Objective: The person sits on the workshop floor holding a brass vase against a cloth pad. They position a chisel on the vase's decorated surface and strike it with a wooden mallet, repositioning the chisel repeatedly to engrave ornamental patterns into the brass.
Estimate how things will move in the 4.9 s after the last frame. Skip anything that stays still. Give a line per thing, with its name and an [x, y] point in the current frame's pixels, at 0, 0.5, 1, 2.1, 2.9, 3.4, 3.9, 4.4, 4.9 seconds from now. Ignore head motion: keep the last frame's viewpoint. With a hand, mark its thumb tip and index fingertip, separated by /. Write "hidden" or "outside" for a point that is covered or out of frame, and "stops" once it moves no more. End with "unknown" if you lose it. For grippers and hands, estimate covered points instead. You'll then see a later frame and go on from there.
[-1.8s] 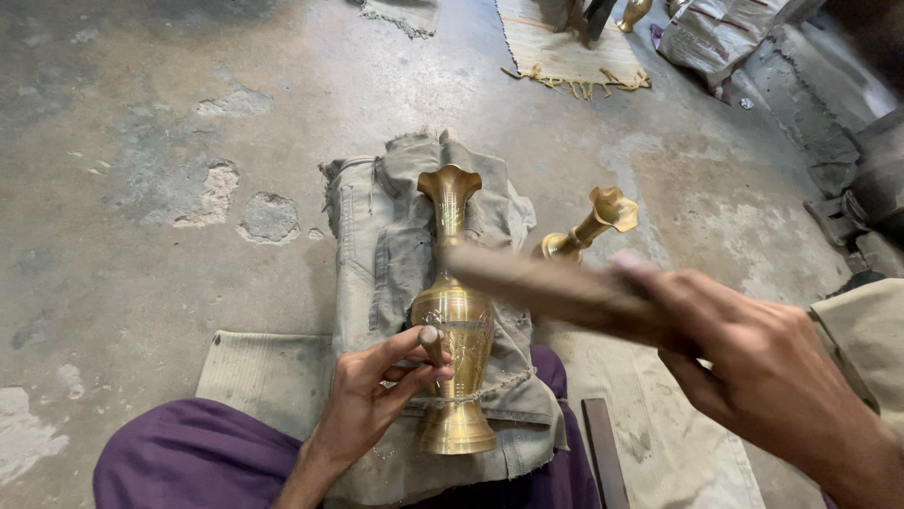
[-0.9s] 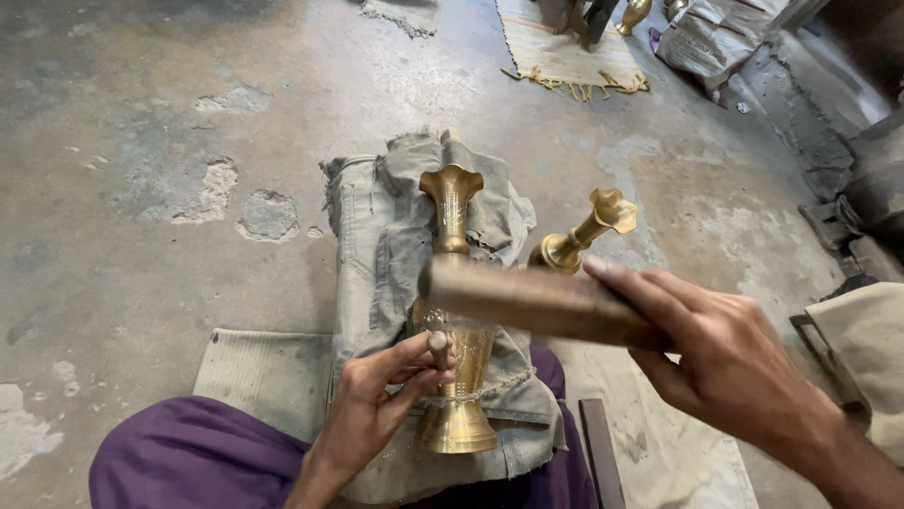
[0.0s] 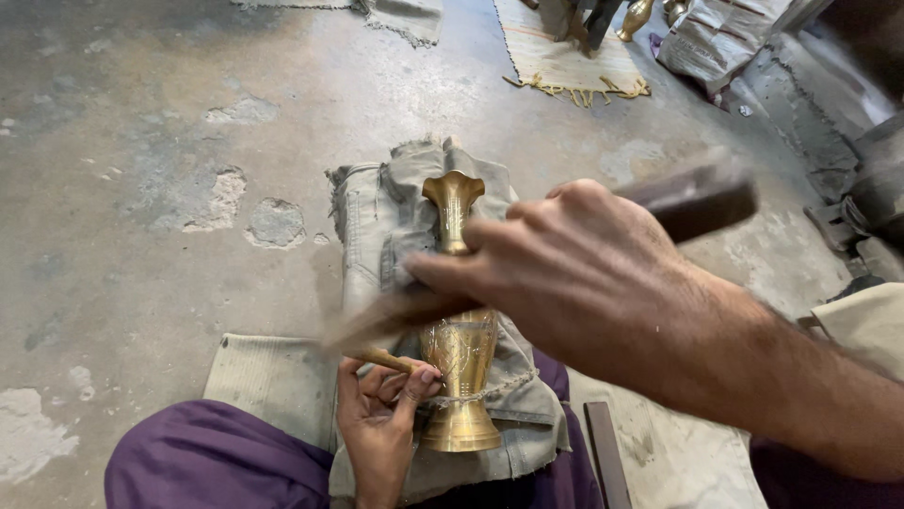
small engraving chisel: [391, 362] [442, 344] [469, 356] [479, 361] [479, 377] [418, 308] [444, 305] stops
flat wooden mallet stick: [544, 266] [563, 265] [627, 289] [613, 342] [601, 377] [632, 362] [548, 308] [581, 271] [569, 260]
left hand: [424, 371]/[389, 351] [451, 369]/[445, 325] [454, 378]/[467, 335] [457, 383]/[478, 343] [454, 385]/[482, 355] [436, 342]/[416, 285] [445, 337]/[444, 283] stops
right hand: [495, 262]/[401, 232] [598, 292]/[550, 230] [628, 348]/[628, 280] [629, 369]/[629, 334] [635, 389]/[626, 359] [531, 428]/[548, 406] [570, 351]/[562, 292] [605, 297]/[582, 239] [582, 287]/[559, 231]

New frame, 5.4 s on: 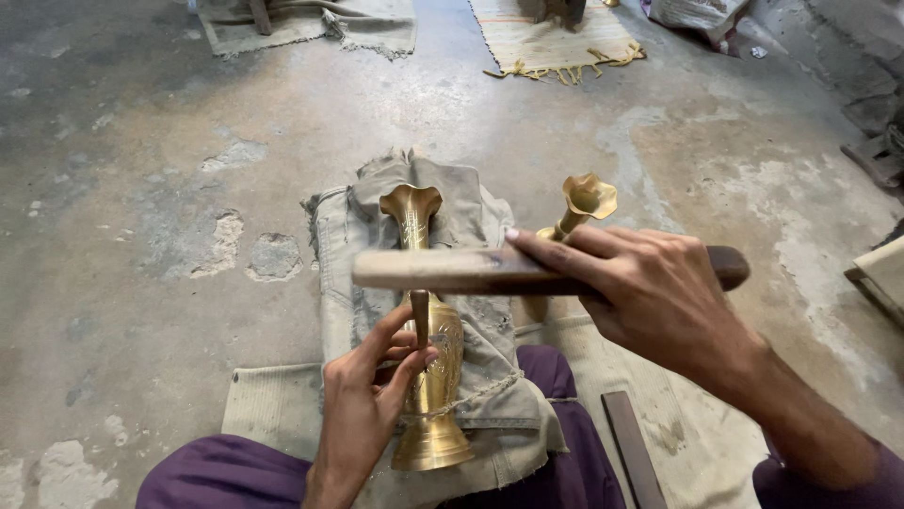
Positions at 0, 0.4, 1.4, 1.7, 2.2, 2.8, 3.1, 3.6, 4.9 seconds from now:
small engraving chisel: [421, 324] [411, 329] [399, 351] [431, 334] [482, 359] [481, 356] [468, 342] [440, 329] [485, 363]
flat wooden mallet stick: [551, 270] [516, 267] [555, 287] [568, 297] [604, 348] [563, 360] [571, 342] [567, 331] [586, 371]
left hand: [427, 353]/[416, 302] [427, 358]/[407, 313] [421, 369]/[391, 332] [431, 365]/[426, 316] [454, 381]/[491, 343] [461, 378]/[487, 337] [449, 370]/[469, 324] [439, 362]/[433, 311] [464, 389]/[501, 347]
right hand: [568, 280]/[523, 238] [550, 293]/[510, 230] [577, 285]/[514, 247] [604, 309]/[565, 261] [574, 391]/[585, 362] [593, 394]/[596, 357] [600, 375]/[601, 339] [590, 363]/[565, 304] [604, 388]/[614, 361]

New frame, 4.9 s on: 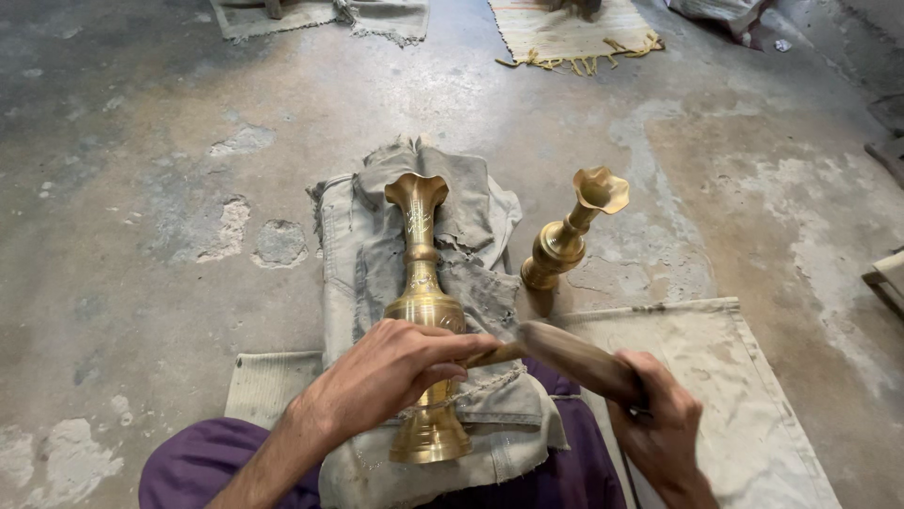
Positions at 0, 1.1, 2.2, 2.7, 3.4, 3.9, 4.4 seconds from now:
small engraving chisel: [487, 356] [394, 356] [399, 371] [407, 361] [413, 357] [403, 378] [434, 348]
flat wooden mallet stick: [590, 368] [569, 333] [536, 318] [554, 305] [582, 303] [579, 318] [592, 305]
left hand: [466, 381]/[504, 340] [425, 367]/[390, 344] [429, 374]/[394, 351] [433, 373]/[407, 345] [429, 369]/[406, 333] [432, 373]/[406, 354] [439, 365]/[427, 323]
right hand: [608, 385]/[619, 358] [600, 364]/[571, 306] [593, 316]/[547, 260] [596, 307]/[534, 262] [593, 298]/[529, 271] [576, 314]/[511, 280] [609, 308]/[554, 266]

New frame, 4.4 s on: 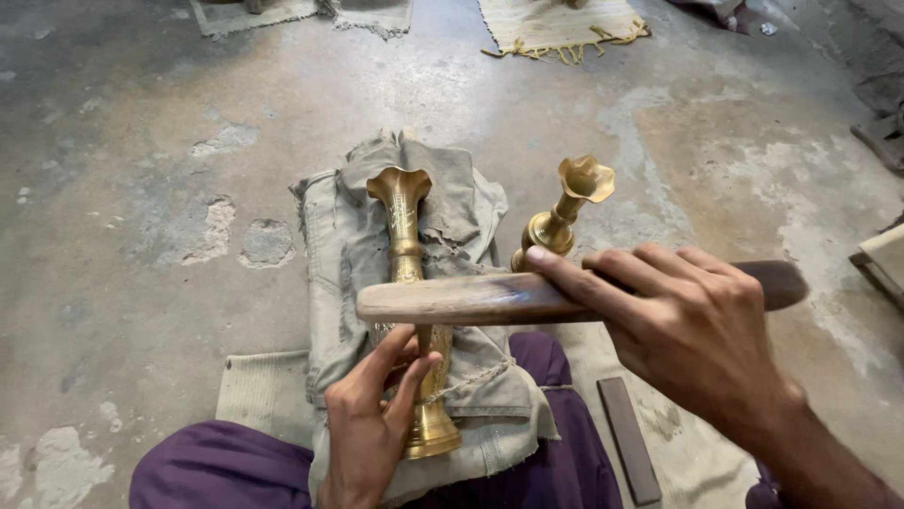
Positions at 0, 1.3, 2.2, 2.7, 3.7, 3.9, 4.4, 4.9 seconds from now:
small engraving chisel: [424, 344] [475, 332] [397, 325] [406, 327] [397, 340] [390, 343] [388, 346] [398, 339]
flat wooden mallet stick: [579, 296] [624, 338] [588, 343] [556, 285] [539, 281] [504, 281] [539, 262] [494, 236]
left hand: [429, 361]/[415, 318] [455, 364]/[476, 314] [416, 356]/[398, 307] [423, 353]/[404, 308] [416, 358]/[391, 323] [415, 362]/[386, 329] [415, 363]/[384, 329] [418, 363]/[390, 318]
right hand: [597, 298]/[540, 257] [606, 373]/[620, 322] [598, 394]/[601, 335] [589, 307]/[551, 259] [544, 283]/[488, 248] [536, 291]/[492, 236] [572, 273]/[528, 219] [566, 288]/[524, 219]

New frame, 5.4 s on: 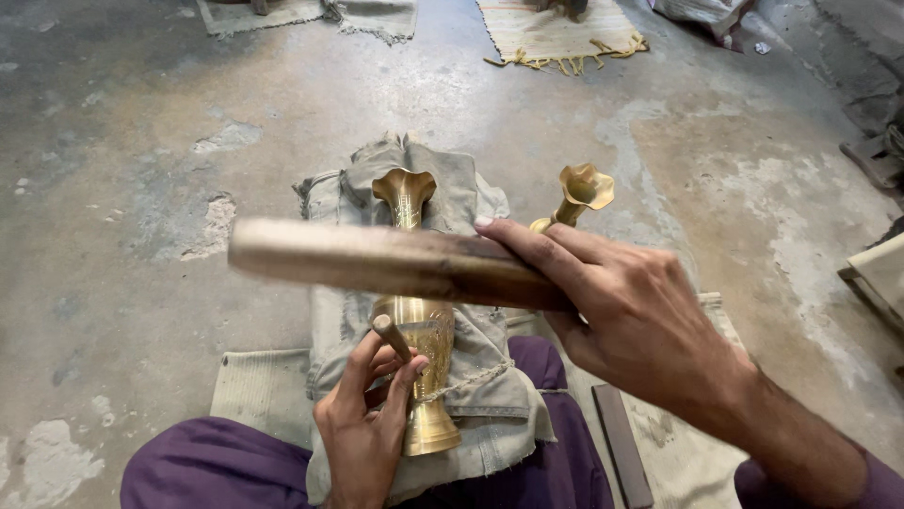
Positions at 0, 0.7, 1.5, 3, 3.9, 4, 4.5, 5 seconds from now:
small engraving chisel: [397, 342] [385, 390] [388, 394] [498, 353] [494, 355] [495, 348] [482, 336] [436, 336]
flat wooden mallet stick: [459, 269] [519, 324] [483, 334] [617, 365] [564, 378] [598, 375] [582, 338] [567, 355]
left hand: [419, 365]/[389, 325] [414, 378]/[395, 358] [417, 384]/[395, 364] [465, 372]/[496, 341] [460, 372]/[489, 337] [456, 371]/[486, 332] [458, 363]/[477, 319] [429, 363]/[427, 318]
right hand: [531, 296]/[494, 238] [566, 302]/[515, 268] [580, 305]/[533, 266] [566, 421]/[603, 374] [570, 424]/[591, 388] [577, 415]/[595, 380] [592, 385]/[605, 340] [590, 383]/[564, 320]

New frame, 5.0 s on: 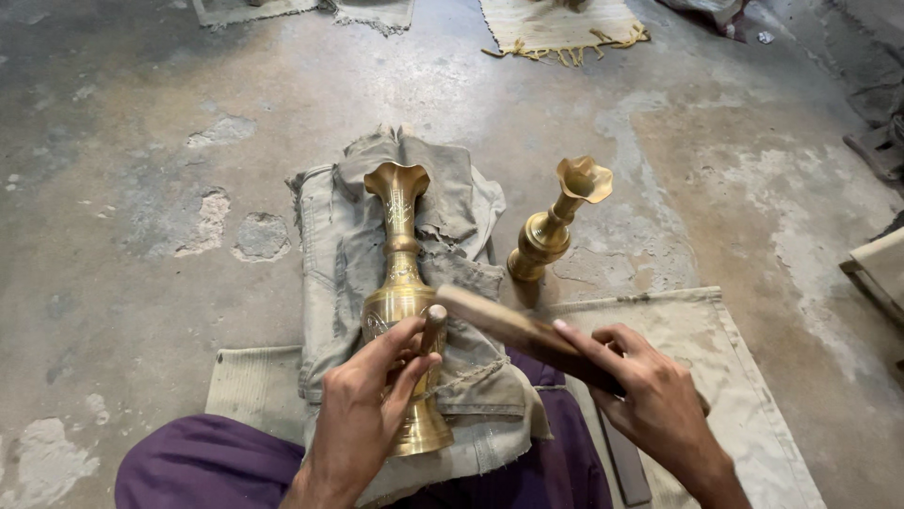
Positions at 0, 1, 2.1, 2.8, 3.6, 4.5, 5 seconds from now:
small engraving chisel: [431, 332] [446, 326] [478, 316] [498, 376] [497, 370] [485, 344] [478, 331]
flat wooden mallet stick: [565, 351] [583, 315] [571, 396] [555, 411] [571, 432] [543, 413] [576, 352]
left hand: [424, 360]/[422, 314] [436, 358]/[436, 309] [460, 349]/[486, 311] [459, 389]/[501, 368] [459, 377]/[494, 362] [458, 370]/[484, 328] [458, 364]/[471, 320]
right hand: [588, 379]/[561, 316] [605, 333]/[590, 281] [552, 461]/[567, 409] [522, 480]/[538, 455] [519, 484]/[545, 461] [553, 461]/[572, 413] [579, 417]/[589, 351]

